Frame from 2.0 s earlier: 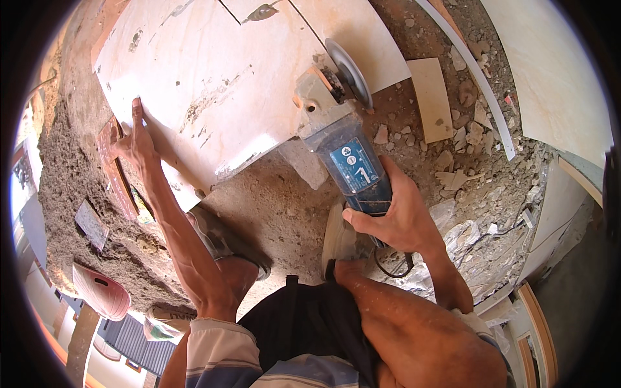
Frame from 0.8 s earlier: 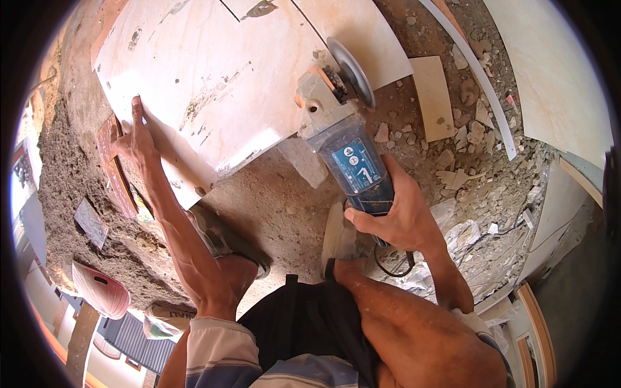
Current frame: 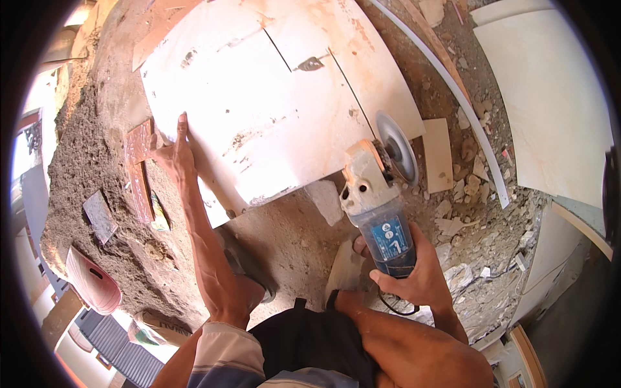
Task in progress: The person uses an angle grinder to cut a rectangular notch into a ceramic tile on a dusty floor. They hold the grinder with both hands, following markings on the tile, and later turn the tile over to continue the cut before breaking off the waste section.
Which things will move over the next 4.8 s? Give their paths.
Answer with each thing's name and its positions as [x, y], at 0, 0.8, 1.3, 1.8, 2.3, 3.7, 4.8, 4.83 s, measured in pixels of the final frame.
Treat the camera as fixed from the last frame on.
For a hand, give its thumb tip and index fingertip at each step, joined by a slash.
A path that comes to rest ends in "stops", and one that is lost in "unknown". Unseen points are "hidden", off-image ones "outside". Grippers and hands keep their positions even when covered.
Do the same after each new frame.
blue angle grinder: [380, 210] [441, 138] [456, 141] [444, 120] [367, 107] [169, 68] stops
large cream marbled ceramic tile: [277, 102] [256, 83] [274, 89] [261, 95] [264, 103] [254, 96] [257, 100] [257, 100]
left hand: [184, 117]/[157, 135] [206, 136]/[155, 152] [158, 87]/[160, 95] [156, 150]/[163, 153] [211, 192]/[219, 201] [209, 199]/[216, 200] [213, 207]/[218, 205] [213, 207]/[218, 205]
right hand: [373, 274]/[386, 237] [417, 210]/[429, 171] [430, 214]/[445, 176] [415, 203]/[431, 162] [359, 214]/[370, 169] [169, 110]/[192, 89] [168, 99]/[193, 82] [170, 98]/[192, 82]

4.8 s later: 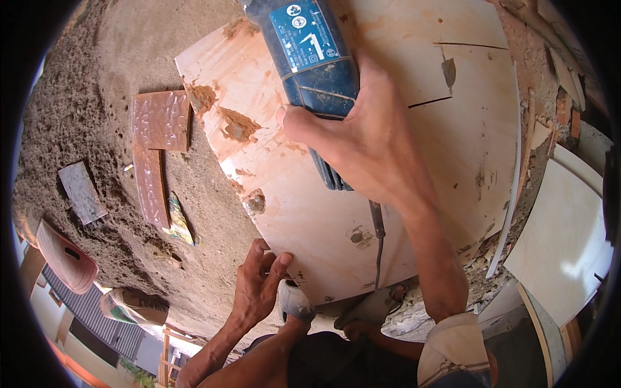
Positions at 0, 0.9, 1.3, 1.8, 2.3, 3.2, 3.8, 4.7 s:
blue angle grinder: [303, 44] [302, 44] [302, 43] [304, 41] [301, 38] [303, 41] [309, 53] [312, 55]
right hand: [292, 117]/[323, 90] [297, 114]/[320, 89] [295, 115]/[319, 88] [295, 113]/[317, 88] [288, 110]/[323, 92] [294, 111]/[316, 92] [297, 131]/[322, 111] [298, 132]/[322, 111]

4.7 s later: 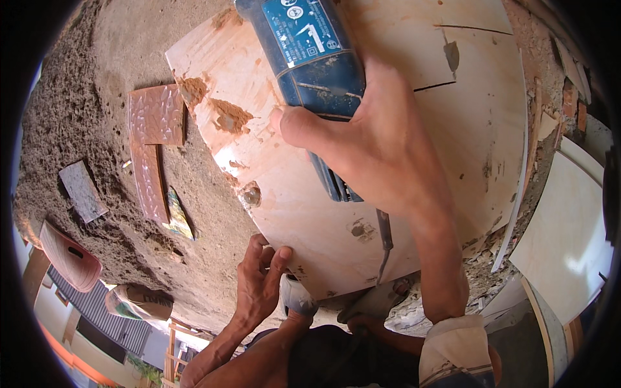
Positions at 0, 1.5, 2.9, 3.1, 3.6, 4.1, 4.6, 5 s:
blue angle grinder: [303, 39] [306, 37] [321, 71] [324, 75] [326, 85] [330, 92] [333, 101] [337, 110]
right hand: [289, 119]/[316, 97] [288, 119]/[323, 104] [303, 164]/[331, 126] [305, 167]/[333, 127] [307, 178]/[333, 142] [310, 190]/[337, 148] [317, 197]/[340, 150] [319, 204]/[343, 159]

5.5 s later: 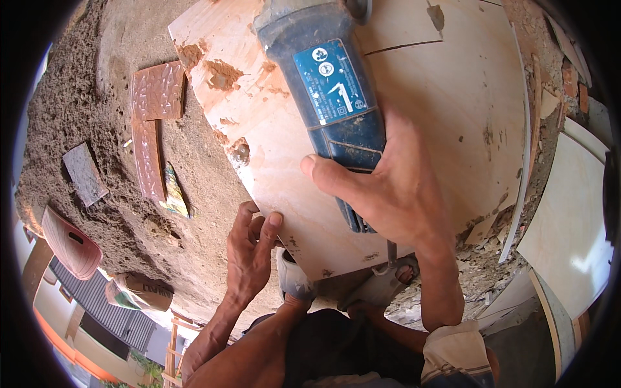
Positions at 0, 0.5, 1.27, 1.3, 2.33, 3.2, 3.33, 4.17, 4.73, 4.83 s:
blue angle grinder: [327, 71] [333, 81] [336, 91] [336, 92] hidden [335, 85] [327, 68] [294, 8] stops
right hand: [308, 161]/[337, 123] [312, 172]/[341, 134] [317, 187]/[345, 144] [317, 188]/[345, 144] unknown

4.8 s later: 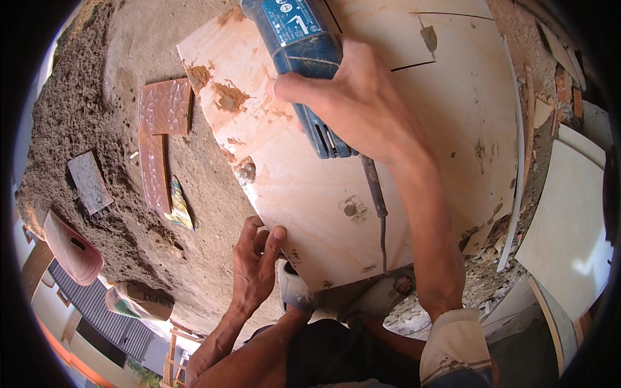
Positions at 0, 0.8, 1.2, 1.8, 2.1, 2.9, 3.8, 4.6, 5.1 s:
blue angle grinder: [297, 31] [304, 47] [309, 56] [315, 70] [317, 74] [324, 88] [331, 104] [335, 116] [336, 118]
right hand: [283, 91]/[315, 106] [295, 111]/[325, 124] [300, 129]/[328, 119] [310, 146]/[333, 131] [312, 152]/[332, 131] [312, 164]/[337, 151] [319, 181]/[345, 159] [323, 192]/[347, 168] [326, 196]/[347, 168]

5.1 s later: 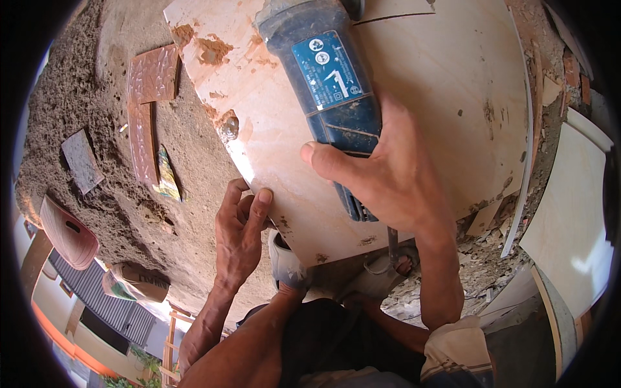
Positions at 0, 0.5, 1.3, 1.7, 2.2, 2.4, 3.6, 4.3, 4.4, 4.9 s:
blue angle grinder: [325, 64] [326, 67] [327, 70] [324, 64] [367, 20] [489, 2] [570, 169] [583, 191] [590, 198] [591, 198]
large cream marbled ceramic tile: [353, 69] [353, 69] [354, 69] [352, 64] [382, 79] [378, 76] [376, 71] [360, 76] [364, 78] [370, 81]
left hand: [266, 191]/[264, 189] [264, 191]/[264, 189] [267, 191]/[264, 188] [265, 191]/[263, 187] [267, 188]/[267, 183] [263, 183]/[265, 177] [262, 206]/[248, 197] [199, 47]/[202, 46] [197, 10]/[186, 4] [246, 175]/[259, 174]
right hand: [312, 148]/[339, 121] [311, 152]/[340, 124] [314, 155]/[343, 123] [318, 157]/[350, 118] [353, 176]/[391, 98] [469, 173]/[480, 83] [537, 240]/[551, 198] [547, 253]/[558, 216] [553, 257]/[561, 221] [559, 249]/[562, 218]

